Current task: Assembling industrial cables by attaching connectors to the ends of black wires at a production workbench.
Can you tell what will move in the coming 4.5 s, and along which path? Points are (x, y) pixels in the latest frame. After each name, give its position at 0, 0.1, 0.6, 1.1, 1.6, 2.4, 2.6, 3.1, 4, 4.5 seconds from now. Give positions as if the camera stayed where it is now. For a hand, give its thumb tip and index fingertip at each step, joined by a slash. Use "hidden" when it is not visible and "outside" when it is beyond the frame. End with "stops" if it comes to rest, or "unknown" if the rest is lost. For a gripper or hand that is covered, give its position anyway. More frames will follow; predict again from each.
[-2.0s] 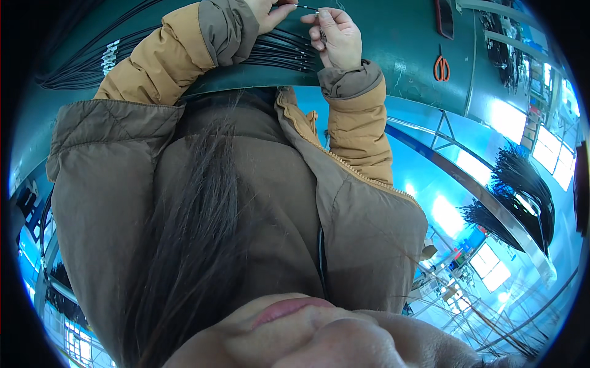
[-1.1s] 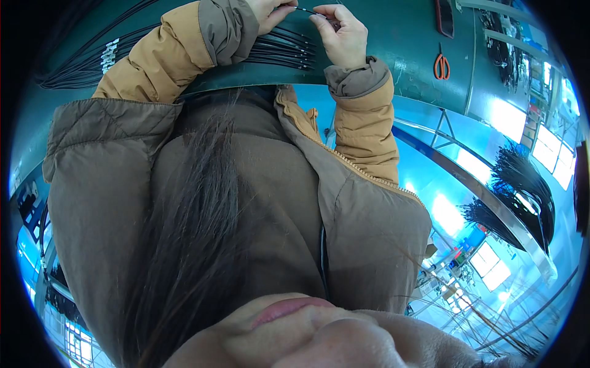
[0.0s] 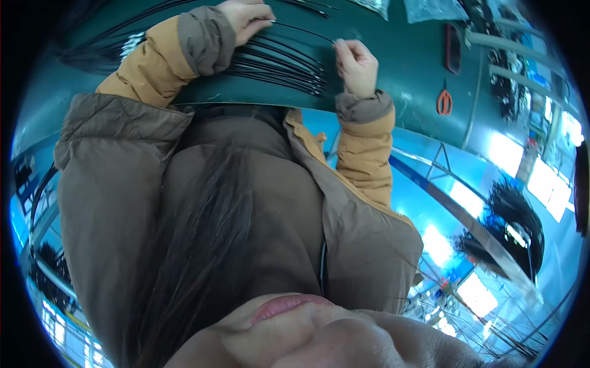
black cable with metal tip: (300, 29) (268, 26) (227, 24) (234, 24) (302, 40) stops
black cable with metal tip: (306, 7) (306, 7) (306, 7) (306, 7) (308, 8) (317, 23) (319, 26) (316, 32) stops
left hand: (265, 20)/(265, 17) (221, 18)/(221, 14) (150, 28)/(148, 25) (137, 33)/(142, 25) (278, 17)/(288, 6) (305, 21)/(307, 17) (305, 25)/(307, 21) (294, 31)/(297, 30) (308, 26)/(308, 22) (308, 26)/(308, 24)
right hand: (335, 43)/(332, 48) (330, 45)/(328, 52) (324, 45)/(324, 54) (337, 59)/(338, 67) (359, 39)/(351, 39) (335, 38)/(334, 33) (330, 38)/(332, 33) (326, 37)/(329, 35) (334, 39)/(329, 36) (341, 34)/(338, 36)

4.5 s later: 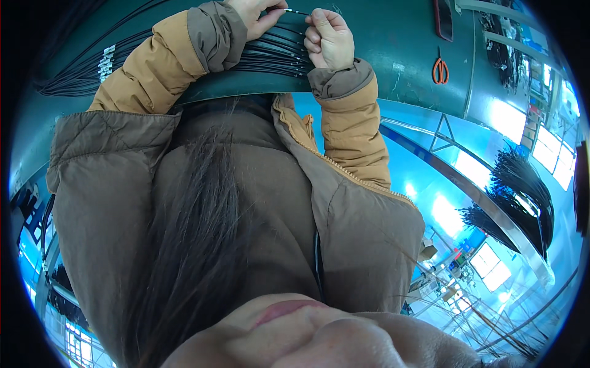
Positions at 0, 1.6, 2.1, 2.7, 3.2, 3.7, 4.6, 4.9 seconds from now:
black cable with metal tip: (293, 11) (209, 10) (228, 14) (228, 14) hidden hidden hidden hidden
black cable with metal tip: hidden outside outside outside (283, 9) (275, 12) (279, 15) (282, 7)
left hand: (281, 8)/(280, 6) (119, 33)/(119, 32) (152, 10)/(154, 7) (273, 2)/outside (278, 13)/(282, 2) (280, 16)/(284, 8) (276, 18)/(285, 12) (281, 7)/(284, 2)
right hand: (317, 11)/(315, 13) (309, 20)/(311, 24) (351, 32)/(347, 27) (326, 22)/(328, 11) (316, 12)/(315, 5) (288, 7)/outside (289, 10)/outside (302, 10)/outside

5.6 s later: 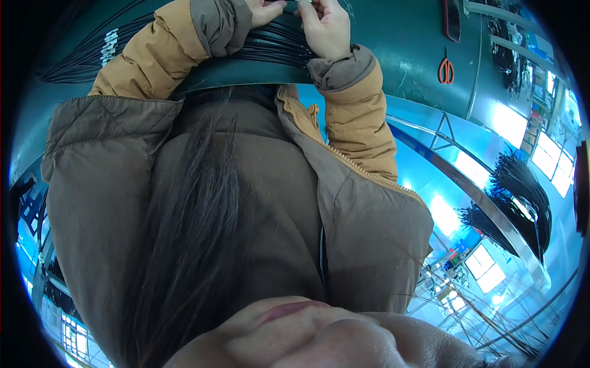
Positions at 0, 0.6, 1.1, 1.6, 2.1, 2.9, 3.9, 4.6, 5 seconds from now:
black cable with metal tip: (290, 2) (295, 6) (293, 6) (299, 10) (295, 12) (294, 2) (224, 7) (278, 18) (278, 18)
left hand: (280, 2)/outside (289, 1)/outside (295, 9)/(297, 4) (292, 7)/(287, 3) (289, 2)/(287, 0) (286, 0)/outside (112, 35)/(112, 30) outside outside
right hand: outside (318, 3)/outside outside (319, 3)/outside outside (309, 2)/(309, 1) (324, 28)/(327, 26) outside outside

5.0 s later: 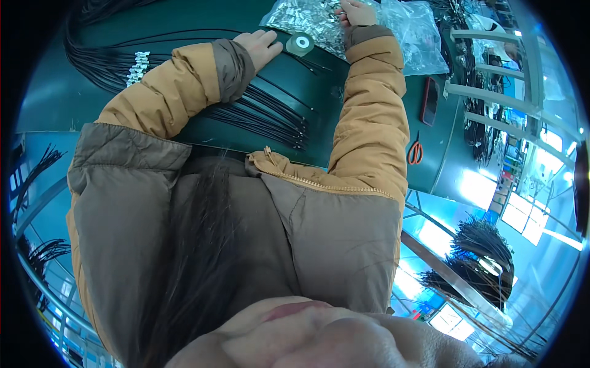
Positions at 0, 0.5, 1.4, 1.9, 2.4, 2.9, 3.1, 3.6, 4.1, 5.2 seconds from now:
black cable with metal tip: (295, 59) (295, 59) (308, 81) (309, 80) (305, 84) (307, 85) (306, 85) (306, 87) (309, 88) (313, 86)
small metal sleeve connectors: (339, 11) (346, 67) hidden hidden hidden (320, 103) (321, 102) (321, 107) (322, 104) (319, 108)
left hand: (265, 57)/(273, 49) (284, 68)/(291, 60) (292, 76)/(291, 72) (303, 81)/(302, 78) (309, 87)/(307, 80) (302, 84)/(299, 81) (301, 85)/(298, 82) (300, 85)/(297, 83) (298, 87)/(297, 85) (309, 85)/(311, 81)
right hand: (342, 2)/(340, 9) (351, 54)/(344, 49) (327, 88)/(325, 84) (315, 82)/(313, 82) (313, 79)/(308, 88) (324, 88)/(320, 82) (327, 87)/(319, 83) (327, 88)/(321, 83) (328, 88)/(321, 83) (325, 86)/(315, 87)

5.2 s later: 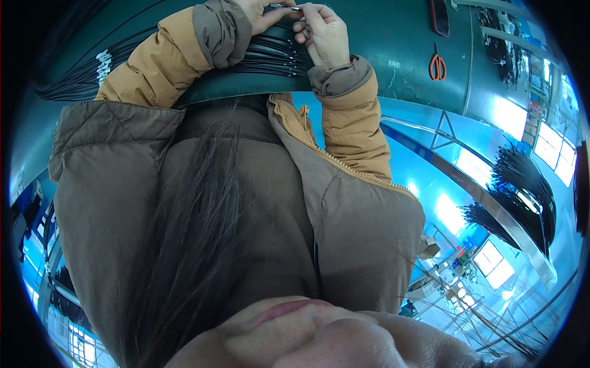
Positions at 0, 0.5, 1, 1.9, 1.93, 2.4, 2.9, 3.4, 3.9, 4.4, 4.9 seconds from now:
black cable with metal tip: (288, 7) (249, 3) (210, 15) (268, 25) stops
black cable with metal tip: outside outside outside (275, 3) (276, 3) (278, 2) (277, 7) (282, 6) (280, 8) (273, 12) (288, 6)
small metal sleeve connectors: (307, 30) hidden hidden (318, 21) (317, 20) (310, 30) (305, 24) (300, 19) (296, 14) (281, 13) hidden
left hand: (285, 8)/(285, 4) (208, 4)/(206, 2) (114, 40)/(113, 38) (265, 4)/outside (267, 4)/outside (268, 4)/outside (273, 9)/(272, 2) (278, 7)/(277, 3) (273, 8)/(270, 4) (278, 17)/(276, 11) (247, 1)/outside
right hand: (305, 6)/(295, 11) (314, 11)/(314, 13) (319, 28)/(319, 31) (322, 14)/(313, 11) (319, 14)/(312, 10) (307, 8)/(301, 6) (297, 7)/(290, 10) (301, 6)/(289, 9) (297, 14)/(292, 10) (287, 8)/(282, 8) (306, 5)/(304, 12)

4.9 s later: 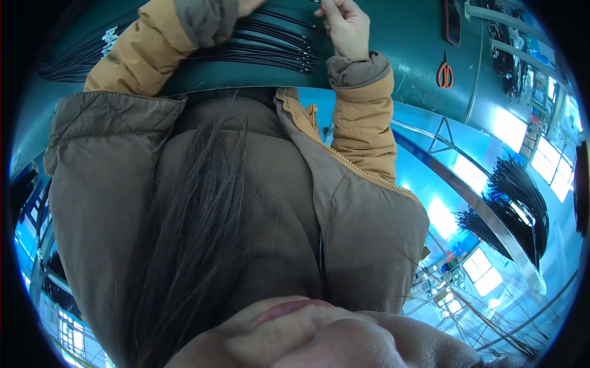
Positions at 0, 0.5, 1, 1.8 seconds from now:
black cable with metal tip: (309, 1) outside (221, 3) hidden
bundle of black cables: (242, 46) (242, 46) (242, 46) (143, 41)
left hand: outside (126, 14)/(124, 12) (115, 32)/(117, 24) (116, 67)/(107, 32)
right hand: (324, 1)/(321, 8) (332, 13)/(332, 17) outside (167, 59)/(161, 10)

